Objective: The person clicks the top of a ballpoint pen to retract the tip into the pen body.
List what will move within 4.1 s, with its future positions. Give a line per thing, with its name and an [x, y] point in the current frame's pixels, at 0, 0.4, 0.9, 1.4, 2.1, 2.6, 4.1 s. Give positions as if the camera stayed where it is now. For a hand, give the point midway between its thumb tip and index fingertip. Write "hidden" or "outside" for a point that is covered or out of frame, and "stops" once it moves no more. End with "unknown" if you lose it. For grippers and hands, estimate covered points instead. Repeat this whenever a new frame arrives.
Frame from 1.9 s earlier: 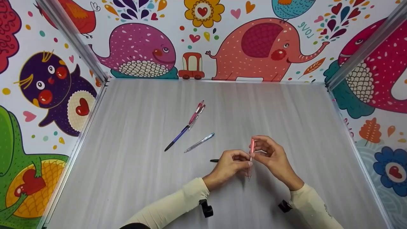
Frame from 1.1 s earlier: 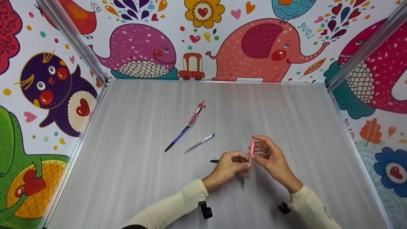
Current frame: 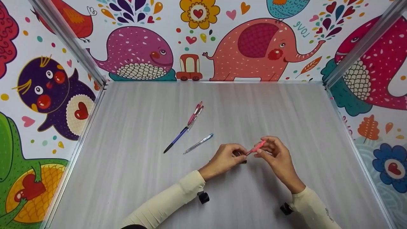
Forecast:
coral pink and clear pen: [252, 151] [251, 149] [252, 148] [253, 147] [258, 146] [261, 145] [247, 131]
left hand: [247, 159] [244, 153] [243, 147] [246, 144] [251, 142] [255, 139] [231, 130]
right hand: [258, 148] [259, 151] [259, 154] [260, 155] [264, 156] [267, 154] [247, 134]

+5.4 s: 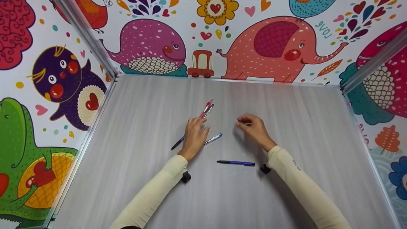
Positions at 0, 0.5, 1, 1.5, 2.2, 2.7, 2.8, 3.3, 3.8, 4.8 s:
clear pen with dark red top: [207, 113] [207, 113] [207, 113] [207, 113] [207, 114] [210, 113] [213, 114] [222, 117] [229, 120] [239, 130]
left hand: [208, 127] [206, 125] [205, 125] [204, 125] [203, 124] [204, 123] [207, 123] [216, 127] [223, 131] [235, 144]
right hand: [237, 125] [231, 124] [227, 122] [227, 123] [227, 124] [228, 123] [228, 122] [232, 118] [237, 119] [244, 123]

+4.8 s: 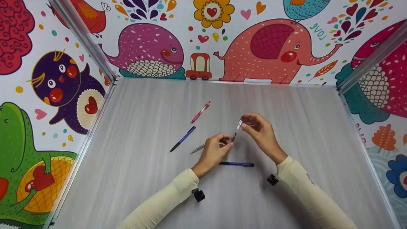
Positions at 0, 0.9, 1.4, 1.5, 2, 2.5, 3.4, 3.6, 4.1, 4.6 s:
clear pen with dark red top: [237, 130] [239, 143] [242, 148] [242, 148] [244, 149] stops
left hand: [233, 145] [239, 155] [240, 159] [241, 159] [243, 161] stops
right hand: [241, 124] [243, 133] [245, 135] [245, 136] [246, 139] [245, 139] [243, 141] stops

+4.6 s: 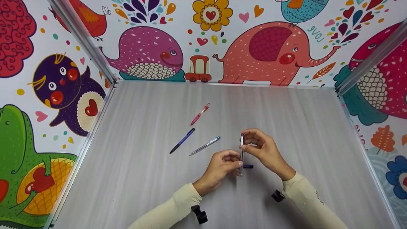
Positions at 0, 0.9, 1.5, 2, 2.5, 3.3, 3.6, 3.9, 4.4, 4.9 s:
left hand: [242, 164] [239, 163] [233, 161] [229, 157] [230, 151] [233, 148] stops
right hand: [241, 144] [244, 141] [245, 146] [248, 151] [250, 157] [252, 159] stops

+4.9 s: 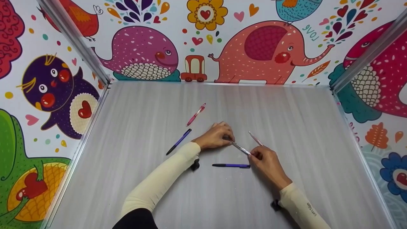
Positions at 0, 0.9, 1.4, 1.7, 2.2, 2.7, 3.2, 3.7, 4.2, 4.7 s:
red pen with rubber grip: [196, 114] [196, 114] [196, 114] [196, 114] [196, 114] [195, 114] [197, 114] [204, 116] [216, 120] [227, 124]
left hand: [233, 146] [225, 131] [211, 124] [202, 122] [195, 122] [195, 123] [193, 123] [199, 125] [210, 130] [219, 134]
right hand: [250, 159] [251, 152] [244, 143] [240, 138] [234, 133] [230, 131] [230, 132] [234, 131] [239, 130] [242, 129]

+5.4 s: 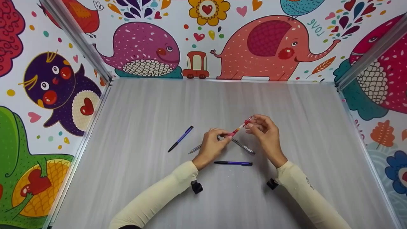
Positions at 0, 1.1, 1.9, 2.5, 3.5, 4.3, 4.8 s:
red pen with rubber grip: [240, 128] [246, 138] [246, 144] [244, 146] stops
left hand: [232, 139] [243, 151] [246, 158] [245, 160] stops
right hand: [251, 124] [250, 127] [244, 133] [243, 136] [244, 138] [243, 138] [247, 137]

